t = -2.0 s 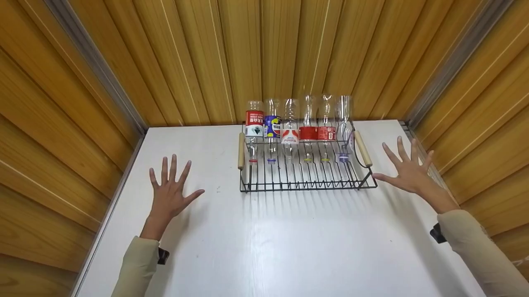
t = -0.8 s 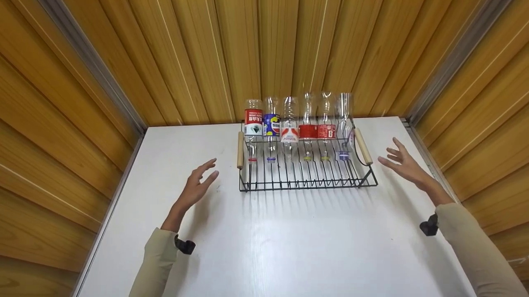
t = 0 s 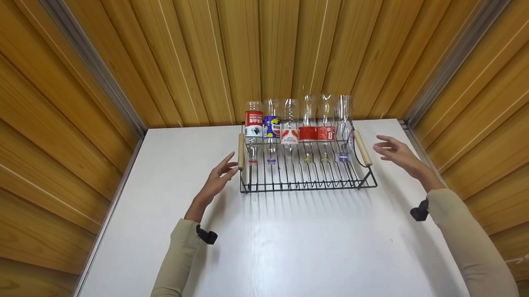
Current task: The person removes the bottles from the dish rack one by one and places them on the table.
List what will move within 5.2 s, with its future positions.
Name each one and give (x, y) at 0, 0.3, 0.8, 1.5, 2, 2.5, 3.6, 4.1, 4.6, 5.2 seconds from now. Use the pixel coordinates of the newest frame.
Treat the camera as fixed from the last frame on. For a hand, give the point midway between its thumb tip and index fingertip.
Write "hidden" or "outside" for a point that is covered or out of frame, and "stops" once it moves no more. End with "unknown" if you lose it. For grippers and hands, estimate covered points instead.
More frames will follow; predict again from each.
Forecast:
clear bottle with purple label: (344, 129) (344, 129) (344, 129) (344, 129) (344, 129) (345, 127) (346, 118) (347, 112) stops
right hand: (381, 144) (375, 140) (366, 132) (359, 124) (352, 127) (351, 130) (351, 121) (354, 114) stops

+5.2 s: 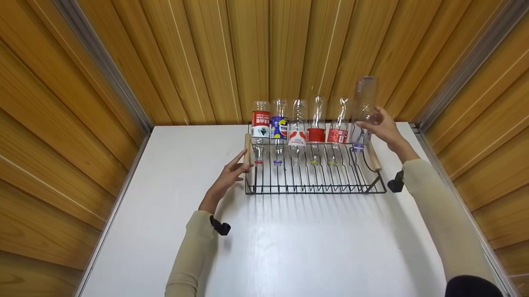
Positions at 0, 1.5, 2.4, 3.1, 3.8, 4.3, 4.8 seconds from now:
clear bottle with purple label: (362, 114) (338, 130) (320, 154) (305, 168) (300, 171) (300, 169) (285, 157)
left hand: (251, 159) (251, 158) (248, 151) (286, 169) (292, 176) (285, 175) (271, 167)
right hand: (369, 117) (345, 137) (330, 161) (315, 172) (310, 177) (319, 172) (341, 157)

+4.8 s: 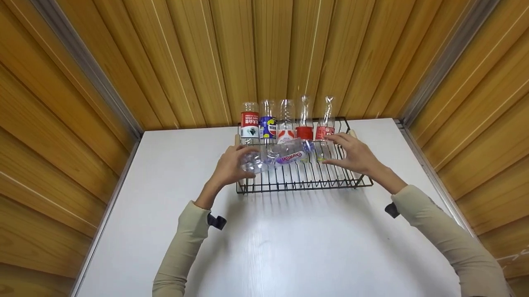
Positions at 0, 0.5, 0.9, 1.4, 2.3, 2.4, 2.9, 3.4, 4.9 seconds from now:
clear bottle with purple label: (275, 156) (257, 146) (244, 142) (226, 135) (212, 153) (212, 155) (216, 155) (220, 147) (225, 142)
left hand: (262, 166) (247, 160) (238, 159) (226, 156) (218, 167) (219, 169) (224, 170) (227, 163) (228, 158)
right hand: (329, 153) (352, 145) (362, 146) stops

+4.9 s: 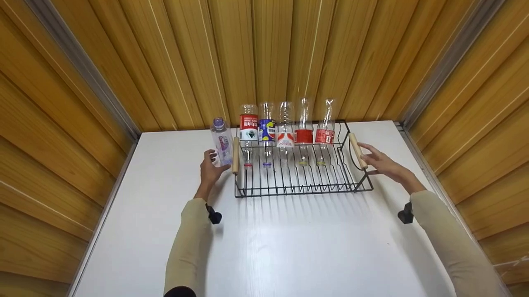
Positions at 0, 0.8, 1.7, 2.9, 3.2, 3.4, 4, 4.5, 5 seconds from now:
left hand: (226, 160) (223, 167) (243, 172) stops

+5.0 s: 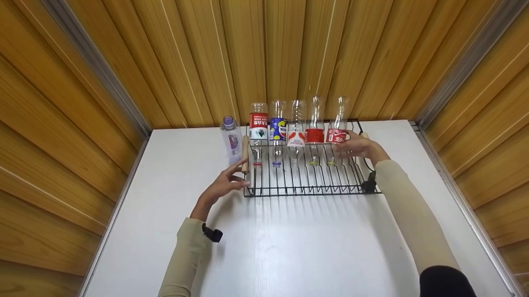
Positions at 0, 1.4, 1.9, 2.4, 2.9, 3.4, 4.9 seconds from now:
Coca-Cola bottle with white lettering: (337, 134) (343, 126) (335, 126) (321, 145) (322, 154) (318, 162) (301, 175)
left hand: (253, 173) (253, 173) (253, 174) (253, 173) (249, 173) (250, 169) (277, 180)
right hand: (342, 142) (355, 133) (350, 135) (339, 150) (339, 158) (338, 166) (320, 177)

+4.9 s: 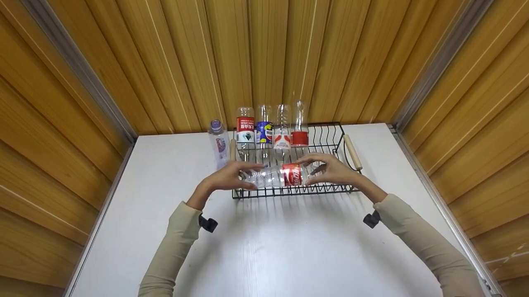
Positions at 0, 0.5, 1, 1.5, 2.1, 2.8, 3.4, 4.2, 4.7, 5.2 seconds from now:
Coca-Cola bottle with white lettering: (287, 175) (276, 173) (260, 169) (242, 159) (215, 154) (196, 149) (200, 158) (201, 152) stops
left hand: (265, 181) (254, 179) (240, 179) (225, 175) (216, 175) (212, 170) (210, 172) (210, 165) (211, 166) (204, 166)
right hand: (305, 177) (328, 160) (354, 149) (359, 157) stops

